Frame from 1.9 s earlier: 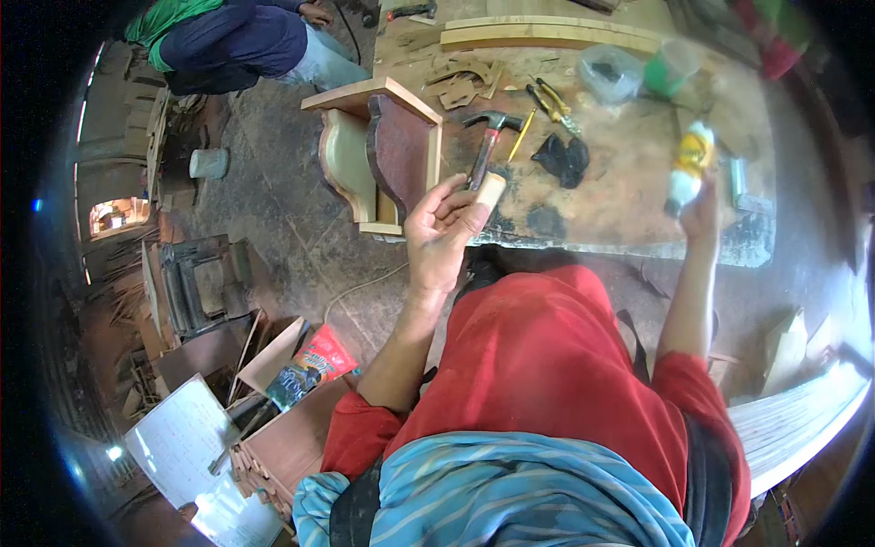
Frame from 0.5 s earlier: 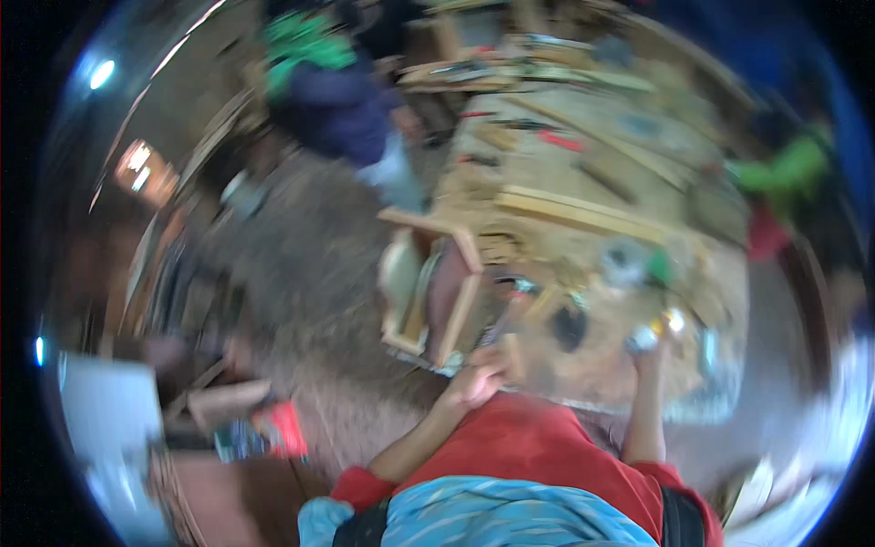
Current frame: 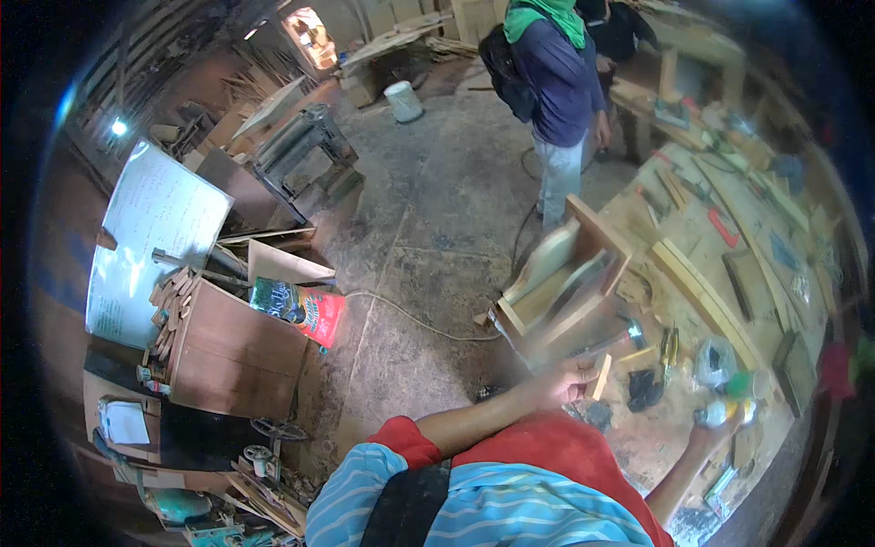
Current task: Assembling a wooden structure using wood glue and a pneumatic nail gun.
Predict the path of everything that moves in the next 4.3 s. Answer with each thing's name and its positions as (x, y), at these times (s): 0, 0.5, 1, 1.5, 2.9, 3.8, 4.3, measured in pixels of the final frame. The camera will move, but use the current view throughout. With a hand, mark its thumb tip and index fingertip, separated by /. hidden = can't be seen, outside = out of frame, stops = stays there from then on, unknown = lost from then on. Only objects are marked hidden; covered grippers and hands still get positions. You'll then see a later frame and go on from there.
small wooden block: (602, 377) (613, 392) (644, 373) (643, 378) (538, 317) (546, 126) (538, 258)
glue bottle with yellow label: (726, 412) (736, 408) (751, 394) (766, 402) (658, 398) (776, 341) (776, 341)
left hand: (593, 370)/(608, 365) (604, 393)/(612, 378) (628, 389)/(635, 366) (625, 395)/(636, 367) (535, 312)/(551, 299) (549, 115)/(556, 128) (529, 242)/(544, 245)
right hand: (742, 403)/(737, 394) (761, 397)/(756, 388) (767, 386)/(771, 350) (766, 393)/(777, 364) (670, 394)/(657, 386) (592, 208)/(609, 196) (592, 371)/(613, 364)

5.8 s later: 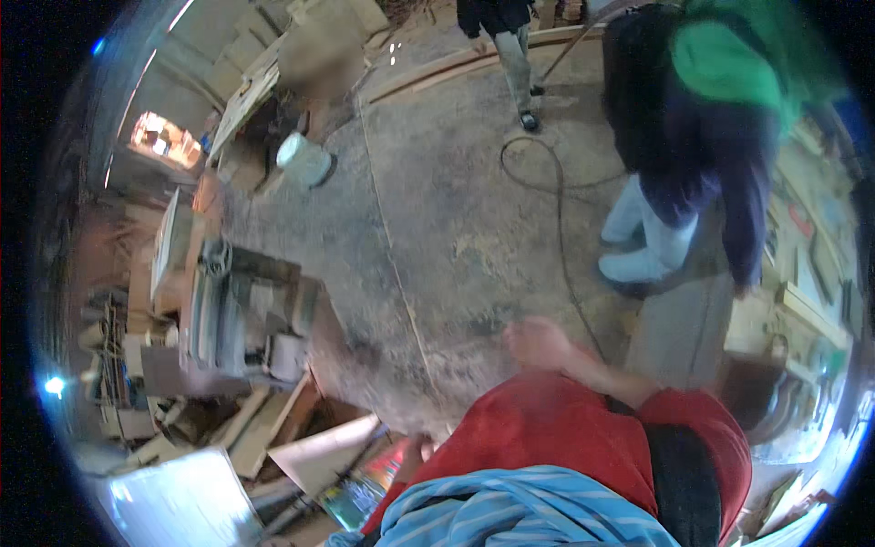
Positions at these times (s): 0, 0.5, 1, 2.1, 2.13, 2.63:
left hand: (424, 442)/(422, 440) (373, 353)/(373, 352) (463, 169)/(471, 164) (394, 226)/(402, 223) (406, 217)/(415, 215) (511, 74)/(512, 77)
right hand: (533, 316)/(519, 320) (492, 241)/(477, 241) (568, 202)/(569, 201) (812, 163)/(815, 149) (809, 166)/(812, 152) (625, 92)/(630, 88)

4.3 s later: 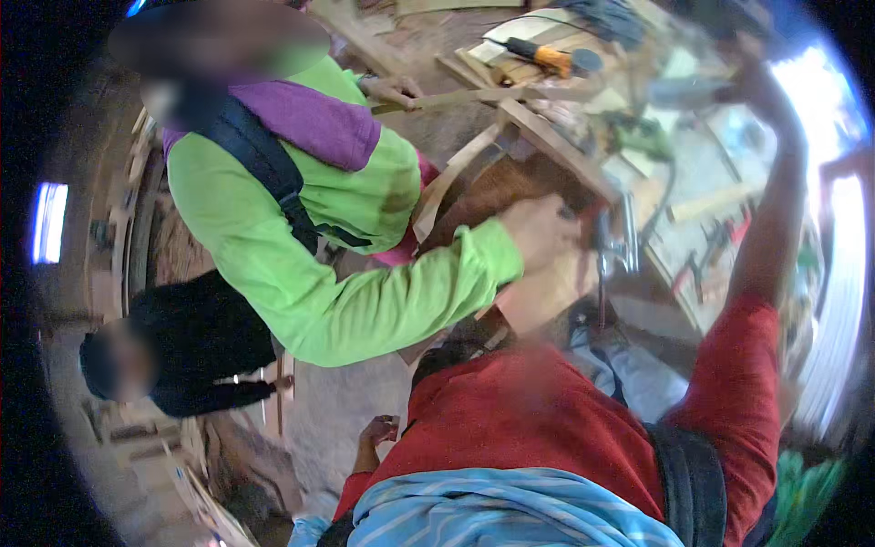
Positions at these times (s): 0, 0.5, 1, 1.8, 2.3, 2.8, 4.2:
small wooden block: hidden (412, 275) (606, 88) outside (539, 6) (550, 43) (604, 102)
plain white glue bottle: (688, 93) (727, 234) (725, 136) outside (569, 23) (613, 84) (685, 240)
left hand: (425, 370)/(427, 365) (414, 275)/(415, 273) (606, 89)/(606, 91) outside (537, 7)/outside (547, 41)/(539, 27) (606, 100)/(597, 93)
right hand: (704, 81)/(697, 35) (756, 232)/(803, 204) (701, 124)/(710, 126) outside (557, 23)/(566, 25) (593, 81)/(603, 82) (664, 237)/(673, 232)

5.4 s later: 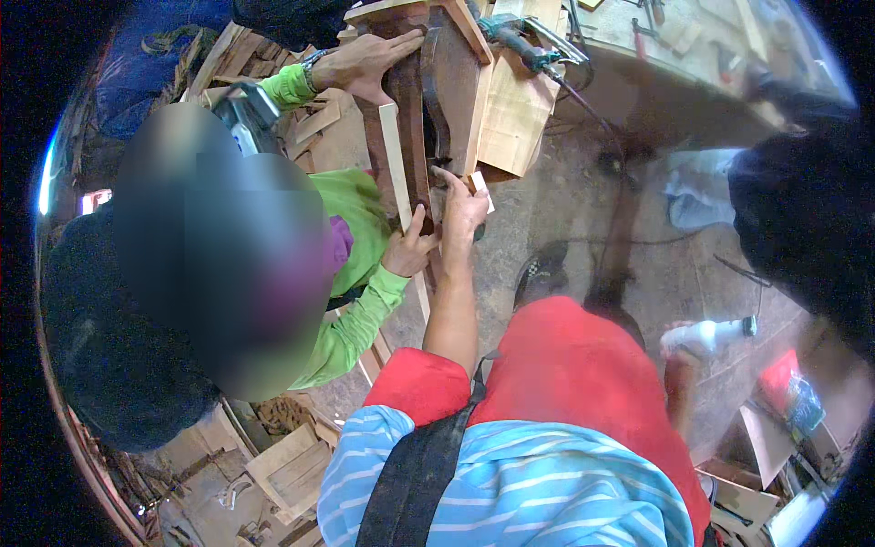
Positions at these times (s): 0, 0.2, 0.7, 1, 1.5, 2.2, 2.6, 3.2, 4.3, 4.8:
small wooden block: (481, 193) (503, 203) (558, 237) (573, 260) (614, 272) (625, 294) (703, 330) (794, 357) (727, 425) (633, 478)
plain white glue bottle: (707, 335) (713, 334) (728, 337) (736, 347) (729, 325) (733, 374) (732, 394) (771, 412) (789, 405) (743, 397)
left hand: (482, 191)/(428, 172) (501, 205)/(448, 179) (558, 240)/(518, 202) (570, 275)/(537, 236) (615, 277)/(614, 263) (621, 293)/(627, 281) (703, 328)/(705, 315) (799, 355)/(801, 341) (724, 430)/(723, 422) (633, 480)/(627, 476)
right hand: (669, 355)/(685, 322) (677, 354)/(692, 322) (695, 356)/(707, 326) (700, 369)/(710, 337) (702, 342)/(709, 316) (695, 383)/(714, 359) (699, 402)/(715, 381) (756, 426)/(766, 411) (774, 428)/(780, 406) (742, 423)/(734, 398)

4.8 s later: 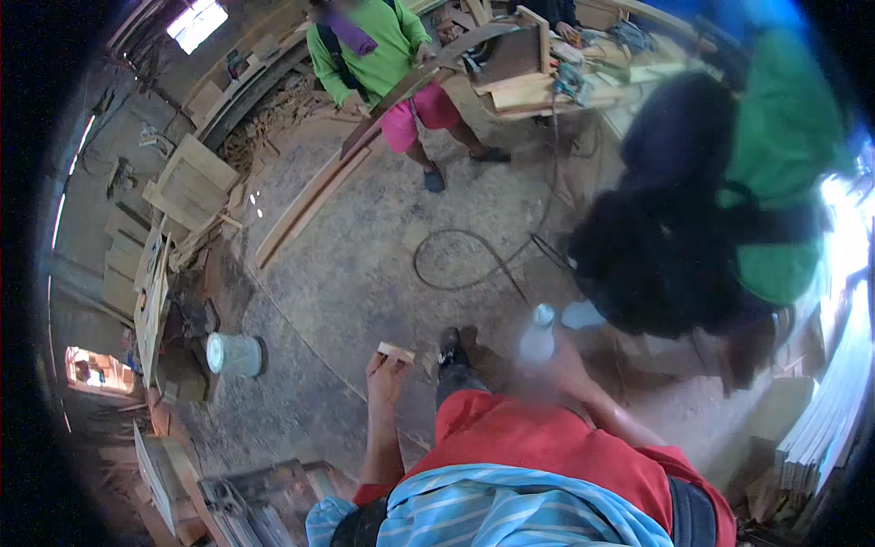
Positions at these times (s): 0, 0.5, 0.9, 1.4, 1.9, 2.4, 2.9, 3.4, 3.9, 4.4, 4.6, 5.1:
small wooden block: (396, 353) (422, 278) (461, 221) (484, 171) (524, 123) (542, 115) (581, 124) (583, 139) (573, 144) (568, 155) (555, 152) (589, 185)
plain white glue bottle: (539, 336) (650, 190) (740, 197) (761, 287) (707, 165) stops
left hand: (395, 352)/(395, 344) (419, 277)/(419, 272) (453, 217)/(454, 212) (453, 158)/(456, 154) (520, 127)/(524, 131) (544, 120)/(548, 123) (479, 191)/(479, 185) (441, 221)/(440, 217) (439, 227)/(440, 222) (491, 207)/(493, 195) (516, 180)/(524, 161) (554, 202)/(579, 191)
right hand: (519, 361)/(531, 338) (628, 187)/(649, 186) (716, 185)/(737, 193) (717, 274)/(741, 282) (534, 113)/(537, 103) (542, 127)/(551, 118) (586, 133)/(593, 122) (578, 141)/(595, 133) (566, 149)/(584, 141) (568, 157)/(578, 153) (568, 154)/(572, 157) (588, 196)/(589, 193)

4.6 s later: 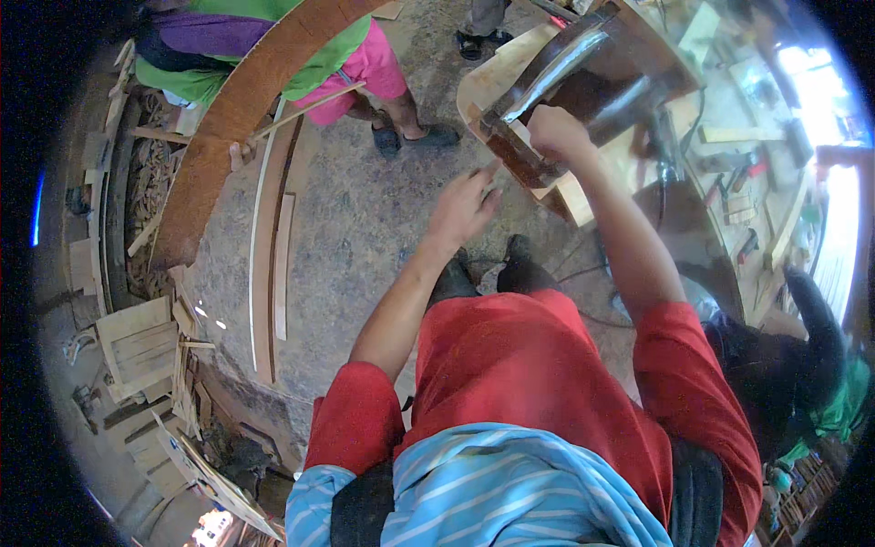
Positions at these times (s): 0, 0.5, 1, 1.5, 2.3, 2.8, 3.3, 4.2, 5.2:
small wooden block: (522, 134) (587, 188) (589, 233) (582, 238) (570, 215) (548, 201) (544, 207) (514, 207) (617, 255)
plain white glue bottle: (719, 164) (719, 164) (719, 164) (719, 164) (719, 164) (719, 164) (719, 164) (719, 164) (776, 267)
left hand: (496, 198)/(496, 166) (552, 217)/(579, 199) (528, 269)/(562, 256) (547, 262)/(582, 243) (537, 209)/(547, 205) (512, 197)/(535, 186) (526, 209)/(543, 202) (477, 232)/(485, 222) (609, 271)/(620, 246)
right hand: (542, 138)/(543, 135) (590, 204)/(585, 193) (588, 259)/(599, 237) (584, 260)/(607, 243) (541, 254)/(533, 251) (549, 216)/(519, 212) (532, 235)/(554, 221) (710, 276)/(694, 260) (819, 278)/(793, 232)

